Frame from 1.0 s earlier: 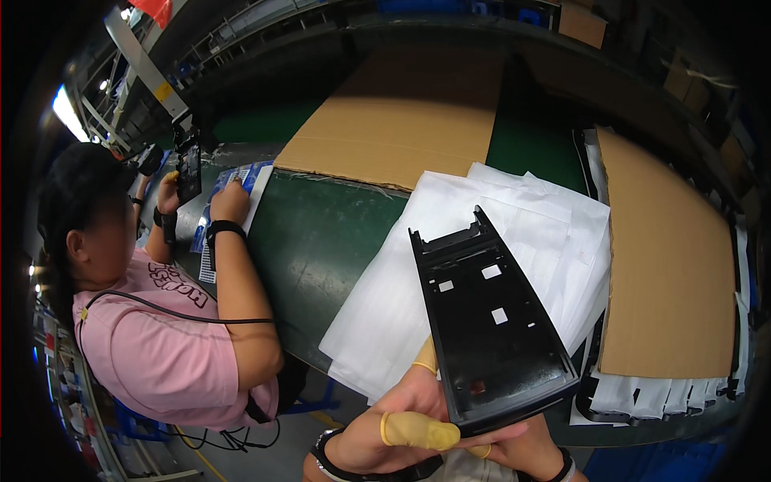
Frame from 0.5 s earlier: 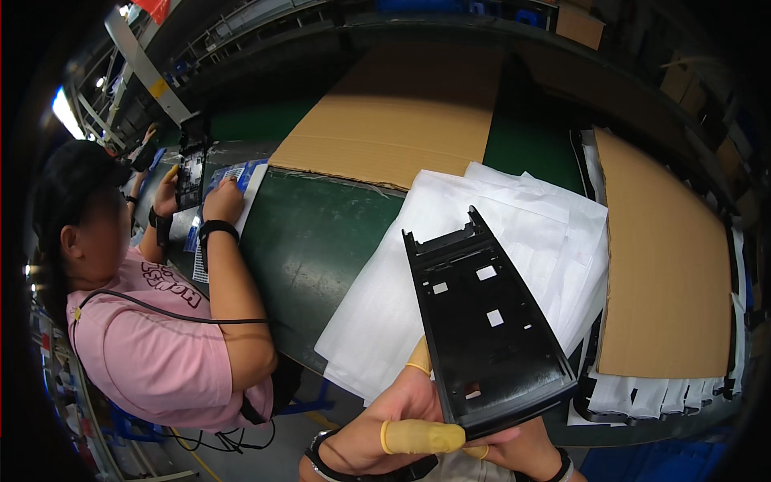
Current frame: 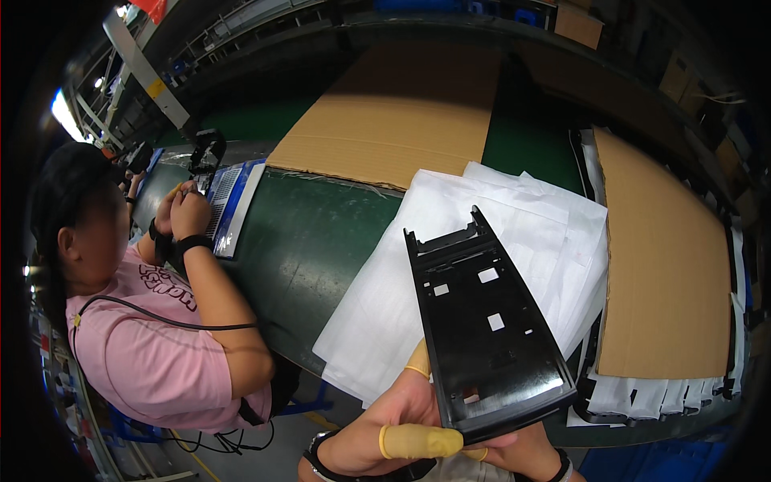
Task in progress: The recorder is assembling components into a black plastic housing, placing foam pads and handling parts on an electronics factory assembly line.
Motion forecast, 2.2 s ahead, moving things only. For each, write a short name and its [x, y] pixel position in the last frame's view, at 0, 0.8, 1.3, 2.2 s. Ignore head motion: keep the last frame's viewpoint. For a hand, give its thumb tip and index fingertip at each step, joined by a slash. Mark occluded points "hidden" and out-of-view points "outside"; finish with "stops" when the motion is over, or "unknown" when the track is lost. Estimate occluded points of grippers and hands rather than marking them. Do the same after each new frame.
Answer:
black plastic housing: [489, 331] [435, 322] [474, 326] [476, 337]
left hand: [435, 448]/[455, 329] [418, 396]/[413, 343] [434, 425]/[442, 314] [422, 447]/[441, 322]
right hand: [457, 455]/[459, 411] [457, 446]/[469, 411] [460, 429]/[472, 390] [455, 445]/[465, 404]

